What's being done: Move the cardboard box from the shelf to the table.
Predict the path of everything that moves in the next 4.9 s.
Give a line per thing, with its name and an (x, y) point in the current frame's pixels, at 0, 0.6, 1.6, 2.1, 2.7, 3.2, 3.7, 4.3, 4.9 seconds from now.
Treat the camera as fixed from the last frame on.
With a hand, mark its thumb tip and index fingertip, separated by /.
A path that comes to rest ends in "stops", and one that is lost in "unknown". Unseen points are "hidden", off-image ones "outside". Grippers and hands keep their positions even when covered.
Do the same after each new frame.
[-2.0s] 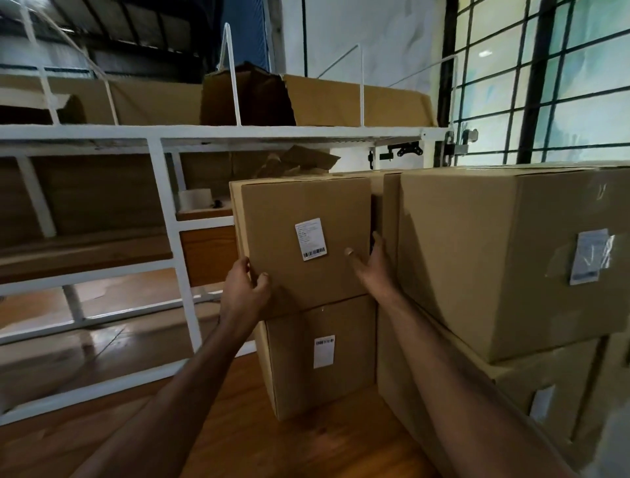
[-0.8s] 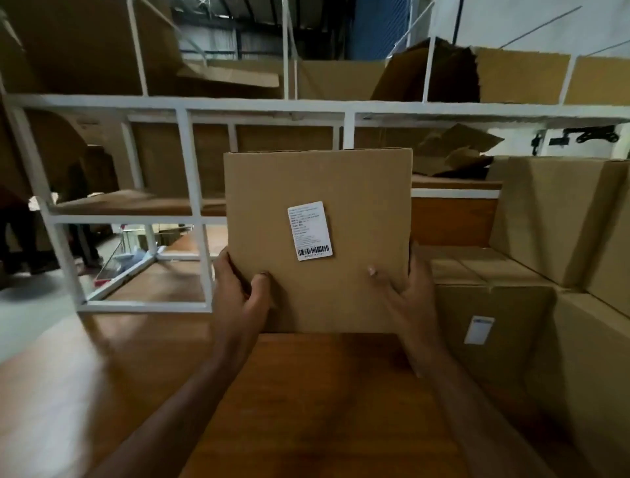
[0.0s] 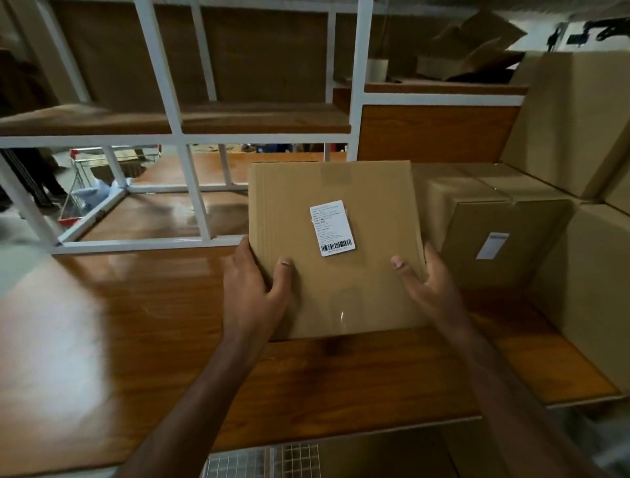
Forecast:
brown cardboard box: (337, 249) (340, 257) (352, 266) stops
white barcode label: (333, 228) (337, 247) (344, 315) (344, 315) (343, 318) (342, 322) (341, 342) (353, 341) (351, 323)
left hand: (284, 257)/(254, 235) (298, 272)/(268, 255) (308, 276)/(302, 248) (305, 275)/(299, 248) (304, 276)/(300, 247) (305, 276)/(300, 248) (305, 276)/(299, 248) (293, 312)/(295, 276) (329, 324)/(330, 319)
right hand: (394, 259)/(402, 241) (391, 272)/(407, 249) (360, 313)/(368, 293) (351, 310)/(364, 292) (346, 311)/(360, 305) (349, 317)/(360, 315) (352, 343)/(354, 344) (366, 351)/(366, 337) (360, 328)/(367, 298)

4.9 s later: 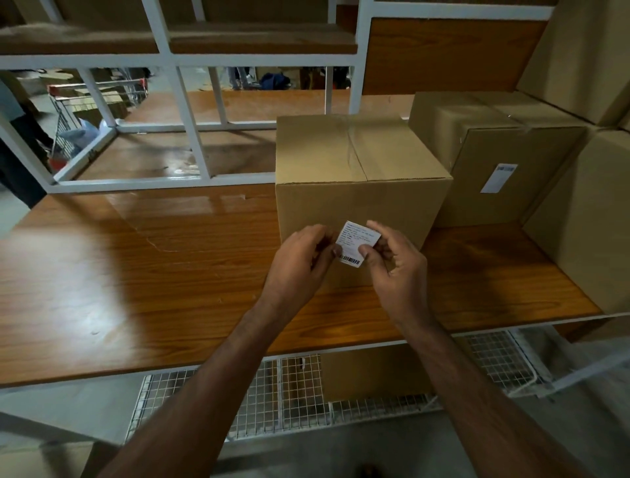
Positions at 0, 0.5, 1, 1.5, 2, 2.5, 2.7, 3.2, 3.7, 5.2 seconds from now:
white barcode label: (356, 243) (384, 207) (405, 175) (385, 184) (330, 189) (330, 180) (342, 174) (338, 170) (340, 170) (347, 171)
left hand: (335, 244)/(336, 240) (357, 213)/(357, 203) (381, 175)/(361, 161) (366, 187)/(351, 186) (310, 193)/(304, 197) (310, 180)/(309, 172) (320, 172)/(325, 178) (320, 162)/(312, 172) (320, 164)/(312, 170) (326, 172)/(322, 171)
right hand: (365, 247)/(372, 219) (387, 216)/(383, 208) (403, 187)/(398, 174) (388, 195)/(382, 180) (377, 219)/(370, 203) (391, 212)/(395, 182) (393, 204)/(395, 175) (355, 258)/(352, 225) (371, 236)/(368, 203) (375, 210)/(371, 194)

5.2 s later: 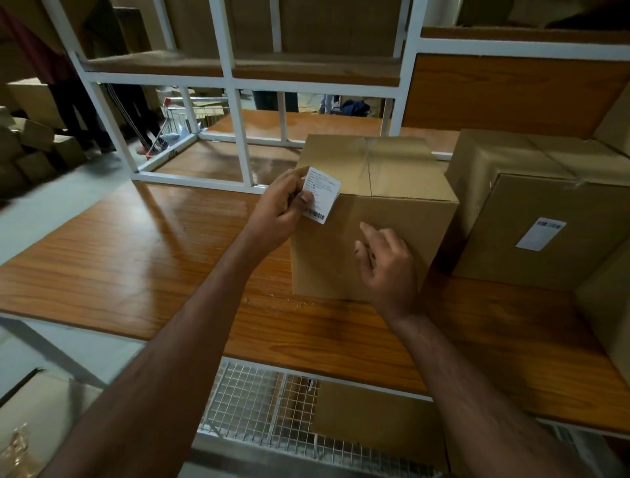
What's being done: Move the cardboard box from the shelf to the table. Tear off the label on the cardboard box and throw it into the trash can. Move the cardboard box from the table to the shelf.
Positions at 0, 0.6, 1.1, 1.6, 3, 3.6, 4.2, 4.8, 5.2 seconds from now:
brown cardboard box: (371, 214) (371, 214) (371, 214) (371, 214) (371, 214) (371, 214) (371, 214) (359, 218) (249, 207)
white barcode label: (319, 195) (304, 242) (168, 263) outside outside outside hidden hidden hidden
left hand: (312, 194)/(314, 193) (287, 248)/(291, 248) (136, 280)/(145, 268) outside outside outside (287, 250)/(288, 240) (307, 238)/(289, 220) (206, 222)/(190, 208)
right hand: (361, 241)/(363, 223) (315, 248)/(311, 236) (204, 262)/(211, 238) outside outside outside (351, 272)/(351, 260) (396, 267)/(402, 255) (300, 255)/(301, 249)

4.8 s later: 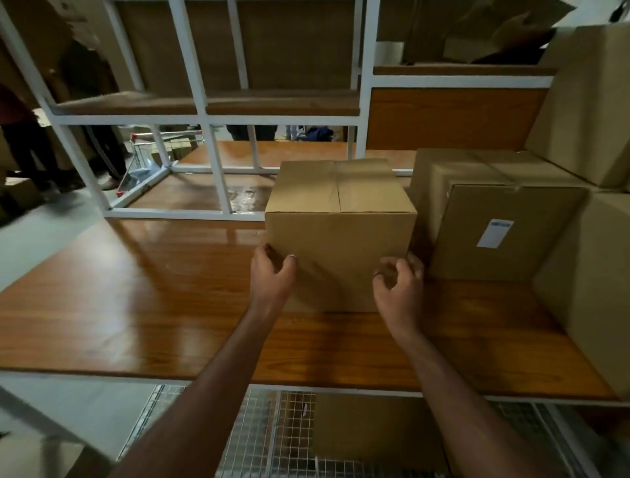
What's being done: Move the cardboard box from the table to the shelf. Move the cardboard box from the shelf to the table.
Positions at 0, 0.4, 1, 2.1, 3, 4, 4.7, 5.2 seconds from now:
brown cardboard box: (340, 233) (246, 234) (143, 222) (133, 215) (124, 216) stops
brown cardboard box: (492, 212) (492, 212) (492, 212) (492, 212) (492, 212) (492, 212) (536, 179) (498, 187)
white barcode label: (495, 233) (495, 233) (495, 233) (495, 233) (495, 233) (495, 233) (491, 235) (444, 233)
left hand: (294, 255)/(274, 241) (195, 249)/(177, 238) (69, 227)/(55, 223) (72, 202)/(24, 193) (169, 219)/(173, 215) (465, 224)/(437, 219) (461, 206)/(449, 202) (411, 202)/(399, 201)
right hand: (377, 274)/(381, 263) (289, 272)/(288, 266) (148, 247)/(148, 246) (97, 229)/(123, 196) (194, 221)/(199, 210) (527, 240)/(540, 225) (523, 232)/(554, 219) (476, 233)/(501, 224)

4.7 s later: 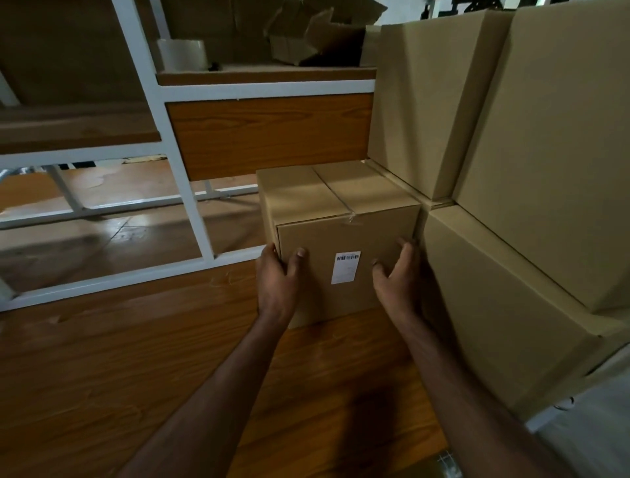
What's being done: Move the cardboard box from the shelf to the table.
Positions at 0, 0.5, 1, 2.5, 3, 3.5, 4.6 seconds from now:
brown cardboard box: (337, 241) (291, 255) (241, 276) (237, 273) stops
white barcode label: (345, 267) (289, 285) (186, 291) (116, 277) (120, 278) (125, 282) (116, 305)
left hand: (301, 247)/(288, 242) (230, 262)/(219, 259) (63, 256)/(55, 248) (20, 218)/outside (19, 220)/outside (19, 226)/outside (12, 243)/outside
right hand: (375, 259)/(401, 238) (322, 279)/(347, 261) (225, 263)/(251, 239) (112, 258)/(133, 238) (109, 270)/(130, 243) (112, 283)/(134, 249) (111, 305)/(117, 290)

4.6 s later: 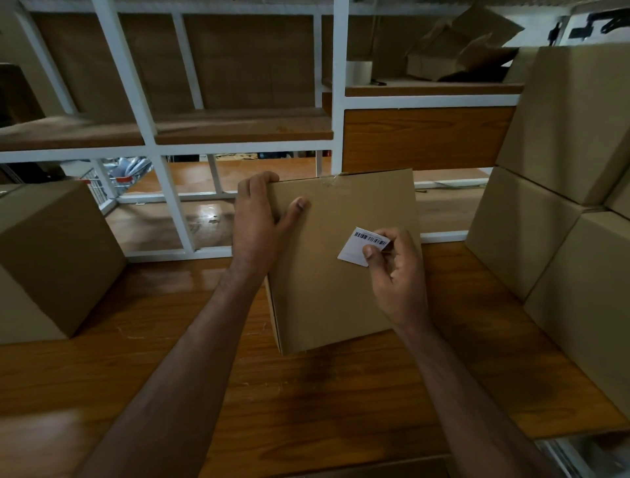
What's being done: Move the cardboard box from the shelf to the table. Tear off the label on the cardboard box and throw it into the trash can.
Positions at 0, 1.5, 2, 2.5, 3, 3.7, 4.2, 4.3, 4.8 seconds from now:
brown cardboard box: (345, 259) (354, 266) (329, 260) stops
white barcode label: (362, 246) (334, 317) (333, 316) (296, 353) outside outside outside outside hidden
left hand: (302, 196)/(274, 176) (273, 295)/(258, 257) (299, 313)/(297, 304) (273, 365)/(273, 361) outside outside outside outside outside
right hand: (367, 244)/(372, 234) (340, 324)/(348, 310) (341, 315)/(345, 303) (315, 337)/(314, 320) (51, 471)/(36, 464) outside outside outside outside

